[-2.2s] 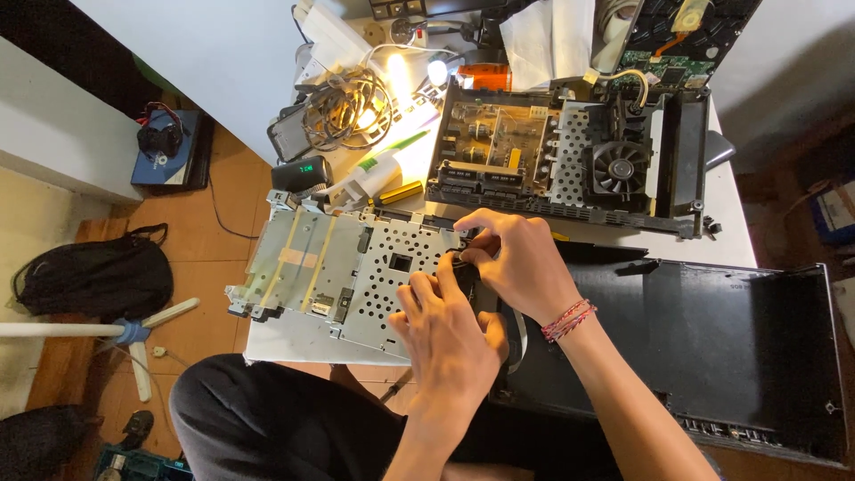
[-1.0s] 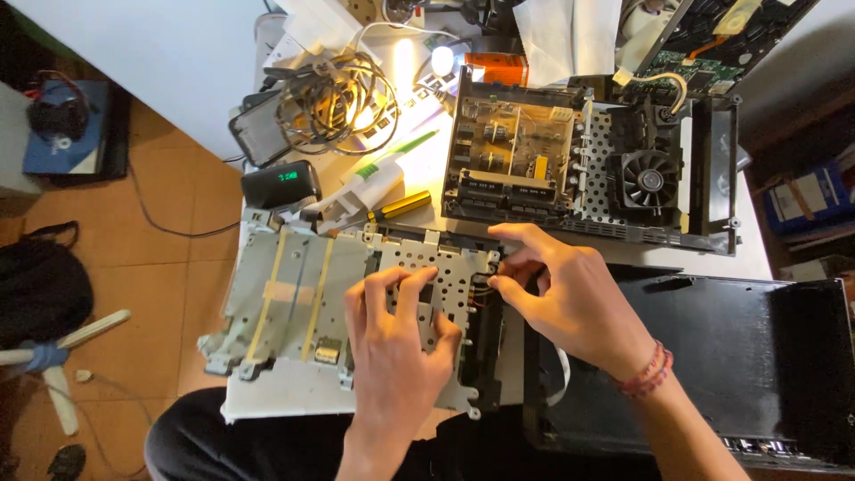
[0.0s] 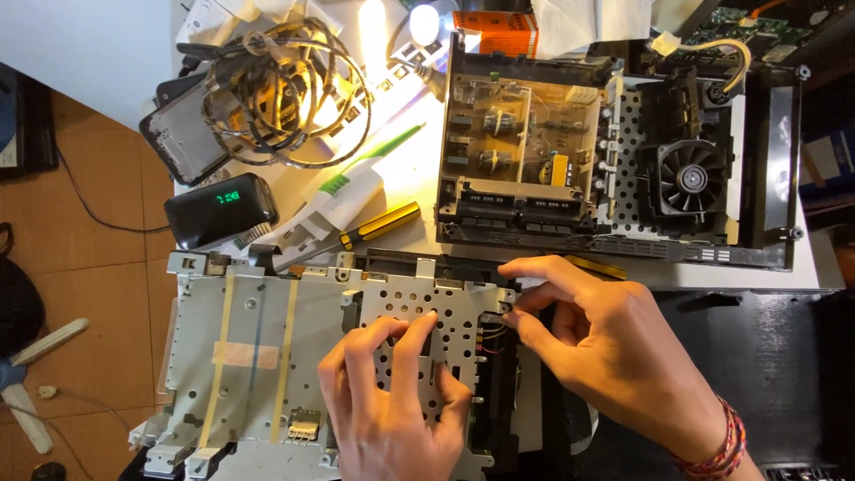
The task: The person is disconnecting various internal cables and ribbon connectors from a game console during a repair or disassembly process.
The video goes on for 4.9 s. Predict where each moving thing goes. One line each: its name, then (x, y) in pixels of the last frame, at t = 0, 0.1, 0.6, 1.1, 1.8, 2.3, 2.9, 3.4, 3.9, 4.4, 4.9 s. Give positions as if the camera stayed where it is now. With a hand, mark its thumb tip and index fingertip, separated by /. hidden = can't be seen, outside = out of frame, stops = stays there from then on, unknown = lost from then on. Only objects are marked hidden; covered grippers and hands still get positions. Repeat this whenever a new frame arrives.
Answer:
blue-handled screwdriver: hidden hidden hidden hidden (659, 466) (659, 466) (659, 466) (659, 466) (659, 466) (631, 375) (683, 441)
white ribbon cable: (592, 420) (592, 420) (592, 420) (590, 386) (588, 375) stops
left hand: (435, 374)/(429, 323) (436, 374)/(430, 323) (436, 375)/(428, 325) (442, 376)/(428, 326) (429, 461)/(424, 399) outside/(428, 420) outside/(446, 454) outside outside outside (428, 460)/(436, 430)
right hand: (519, 326)/(501, 277) (521, 329)/(500, 281) (513, 328)/(501, 294) (557, 377)/(557, 343) outside outside outside outside outside (616, 368)/(626, 349) (652, 424)/(659, 417)

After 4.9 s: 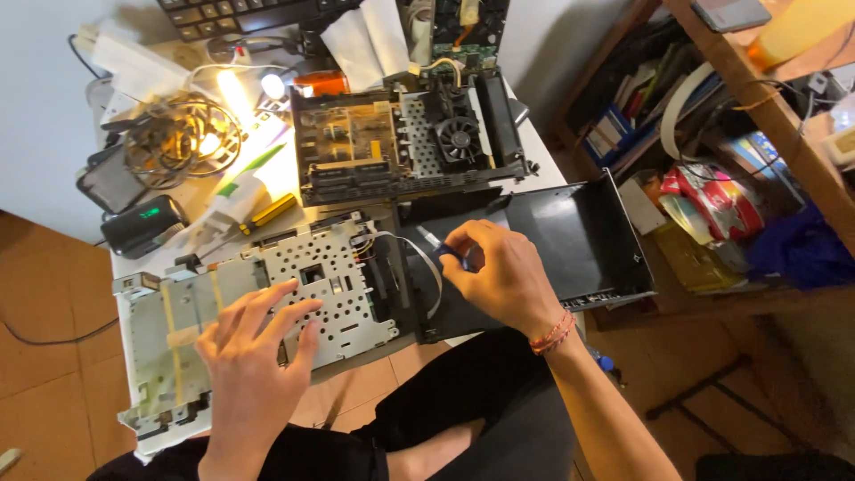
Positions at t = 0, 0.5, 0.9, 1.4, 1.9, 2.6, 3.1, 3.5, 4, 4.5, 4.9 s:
blue-handled screwdriver: (445, 250) (370, 333) (341, 347) (340, 349) (340, 349) (340, 350) (336, 354) stops
left hand: (317, 329)/(320, 311) (316, 330)/(325, 312) (317, 327)/(325, 311) (313, 329)/(319, 321) (324, 361)/(324, 353) (324, 366)/(331, 357) (326, 364)/(331, 359) (324, 364)/(330, 358) (329, 365)/(332, 355) (333, 361)/(335, 356) (326, 367)/(335, 357)
right hand: (447, 262)/(451, 258) (388, 331)/(372, 327) (367, 343)/(344, 336) (366, 343)/(346, 335) (364, 344)/(344, 340) (363, 344)/(345, 340) (362, 347)/(342, 344) stops

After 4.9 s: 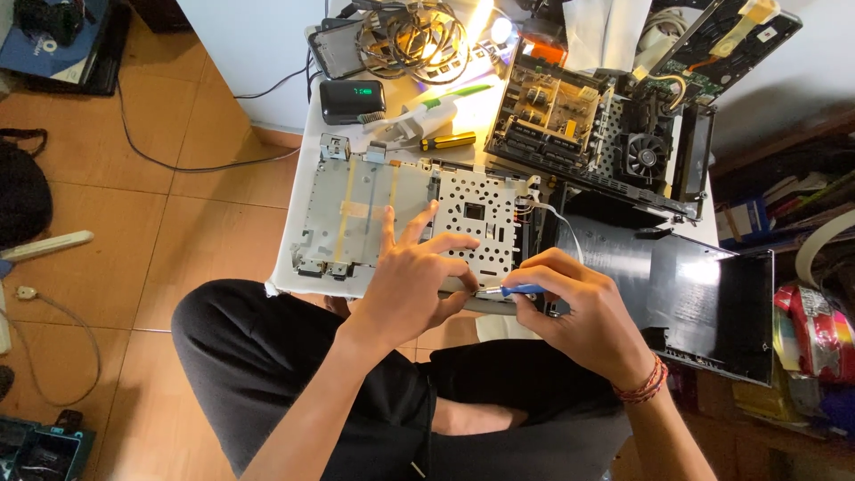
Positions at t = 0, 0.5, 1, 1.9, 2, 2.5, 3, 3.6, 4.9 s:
blue-handled screwdriver: (514, 290) (514, 290) (515, 290) (512, 290) (509, 291) (508, 291) (512, 290) (508, 291) (496, 289)
right hand: (519, 295)/(505, 286) (517, 297)/(504, 287) (517, 296)/(504, 287) (518, 296)/(501, 286) (515, 297)/(497, 287) (514, 296)/(496, 287) (516, 296)/(499, 287) (515, 298)/(497, 289) (500, 295)/(495, 298)

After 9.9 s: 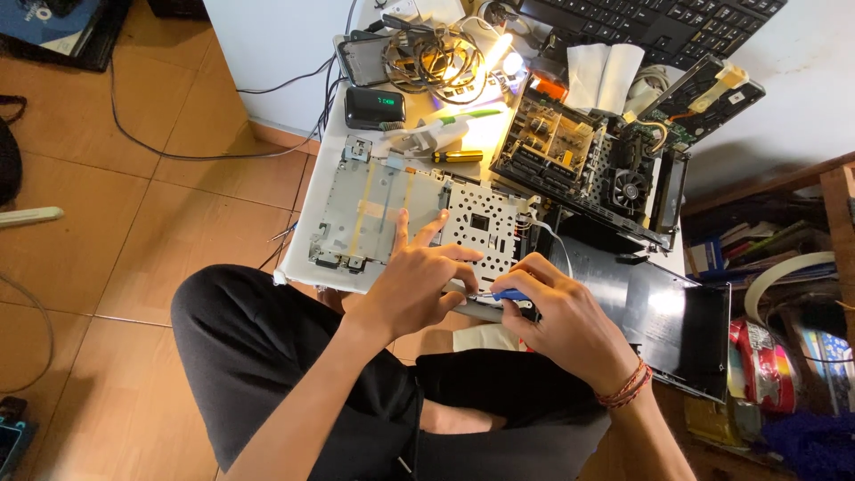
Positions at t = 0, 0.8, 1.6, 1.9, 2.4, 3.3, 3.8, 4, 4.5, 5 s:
blue-handled screwdriver: (506, 294) (498, 297) (495, 286) (523, 295) (536, 301) stops
right hand: (505, 303)/(498, 297) (499, 305)/(500, 309) (485, 299)/(493, 296) (506, 307)/(516, 308) (515, 314)/(527, 318) (512, 314)/(523, 319) stops

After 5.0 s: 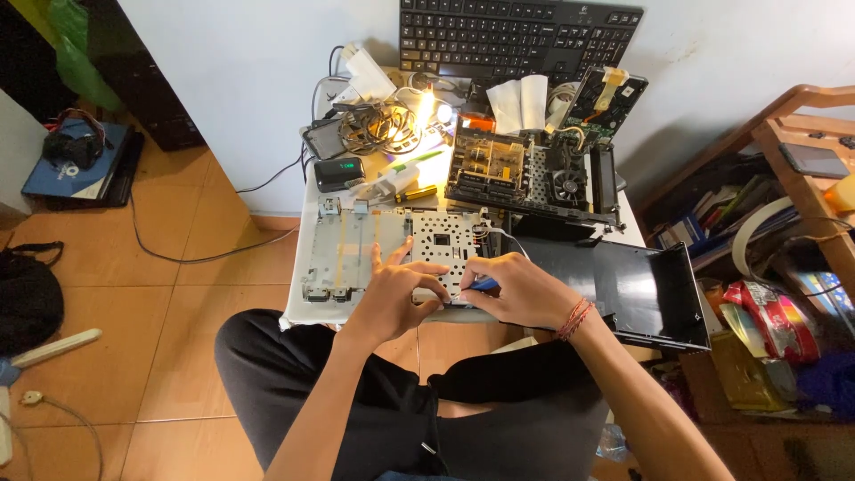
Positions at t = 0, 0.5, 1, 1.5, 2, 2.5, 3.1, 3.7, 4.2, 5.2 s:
blue-handled screwdriver: (482, 285) (471, 288) (473, 288) (473, 288) (462, 287) (461, 287) (460, 273) (458, 272) (452, 273) hidden
left hand: (436, 306)/(447, 303) (436, 304)/(448, 301) (437, 304)/(449, 300) (437, 305)/(449, 300) (435, 305)/(448, 301) (441, 302)/(447, 301) (450, 295)/(456, 286) (451, 293)/(464, 283) (447, 293)/(463, 284) (439, 292)/(460, 279)
right hand: (468, 300)/(474, 299) (465, 299)/(465, 294) (466, 300)/(469, 298) (468, 299)/(468, 297) (456, 295)/(464, 297) (453, 285)/(469, 291) (448, 285)/(451, 263) (452, 284)/(449, 253) (446, 286)/(460, 262) (459, 283)/(477, 276)

